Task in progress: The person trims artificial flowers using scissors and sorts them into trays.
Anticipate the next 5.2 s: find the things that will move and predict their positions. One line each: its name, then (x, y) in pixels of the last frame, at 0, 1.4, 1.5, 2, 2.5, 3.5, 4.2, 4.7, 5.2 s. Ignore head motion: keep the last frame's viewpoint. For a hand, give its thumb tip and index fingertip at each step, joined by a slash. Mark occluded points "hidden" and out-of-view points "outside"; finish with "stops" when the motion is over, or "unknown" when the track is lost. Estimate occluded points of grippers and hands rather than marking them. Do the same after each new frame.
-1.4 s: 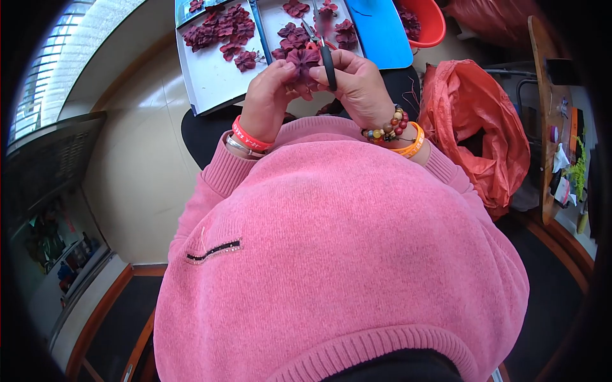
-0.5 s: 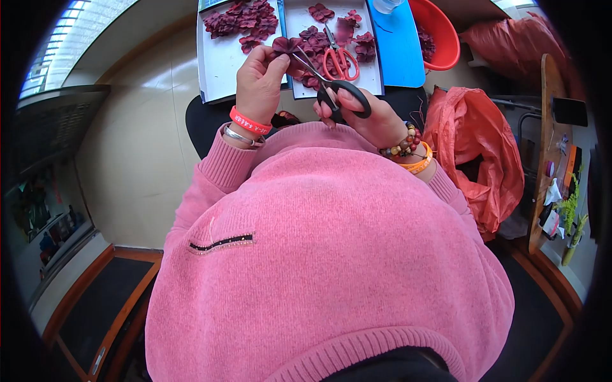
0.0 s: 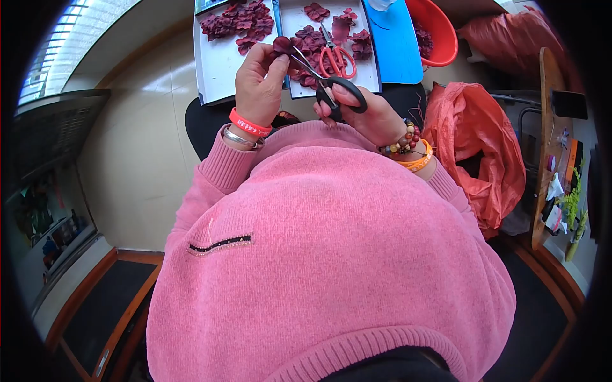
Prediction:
black-handled scissors: (323, 81) (315, 90) (314, 90) (313, 84) (313, 87) (323, 91) (331, 85) (304, 87) (304, 84)
burgundy fabric flower: (284, 48) (284, 52) (283, 53) (282, 50) (283, 52) (293, 61) (278, 64) (272, 60) (274, 59)
left hand: (286, 57)/(290, 49) (282, 59)/(289, 60) (283, 60)/(288, 61) (284, 58)/(289, 50) (286, 59)/(290, 58) (290, 68)/(294, 62) (271, 65)/(276, 63) (275, 64)/(280, 63) (278, 65)/(281, 63)
right hand: (339, 83)/(329, 108) (320, 105)/(322, 111) (320, 105)/(322, 113) (320, 95)/(322, 110) (317, 96)/(320, 112) (330, 99)/(340, 118) (341, 94)/(336, 113) (317, 87)/(312, 108) (316, 88)/(313, 107)

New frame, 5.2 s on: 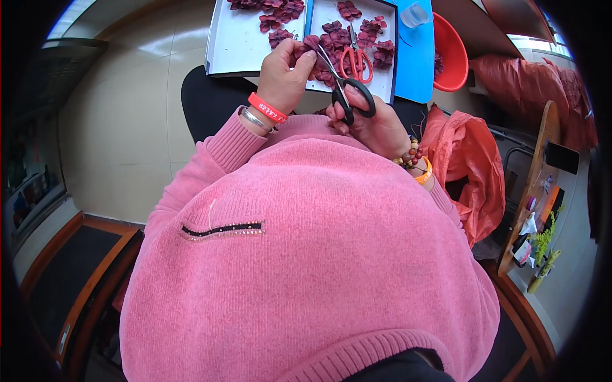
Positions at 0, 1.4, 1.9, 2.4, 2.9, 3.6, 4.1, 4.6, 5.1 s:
black-handled scissors: (340, 81) (346, 93) (346, 91) (374, 71) (360, 55) (363, 54) (354, 42) (284, 32) (277, 36)
burgundy fabric flower: (310, 46) (316, 50) (323, 45) (322, 60) (333, 72) (330, 69) (320, 55) (260, 52) (254, 45)
left hand: (314, 53)/(315, 52) (316, 58)/(315, 54) (323, 58)/(325, 57) (313, 55)/(317, 58) (324, 68)/(324, 72) (326, 68)/(329, 71) (309, 57)/(316, 58) (248, 43)/(273, 43) (251, 48)/(265, 47)
right hand: (353, 88)/(342, 106) (354, 104)/(349, 114) (351, 107)/(345, 113) (360, 86)/(357, 84) (346, 67)/(348, 65) (346, 67)/(348, 64) (340, 54)/(337, 53) (279, 48)/(278, 43) (277, 53)/(270, 44)

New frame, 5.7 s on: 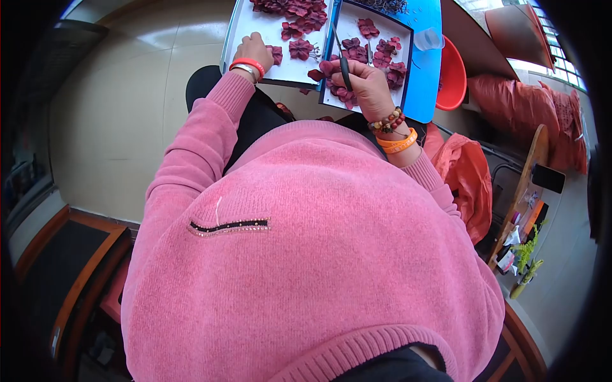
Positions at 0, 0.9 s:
black-handled scissors: (342, 59) (362, 65)
burgundy fabric flower: (274, 55) (291, 62)
burgundy fabric flower: (328, 69) (339, 83)
left hand: (267, 48)/(257, 43) (335, 87)/(336, 86)
right hand: (334, 76)/(331, 71) (355, 80)/(351, 82)

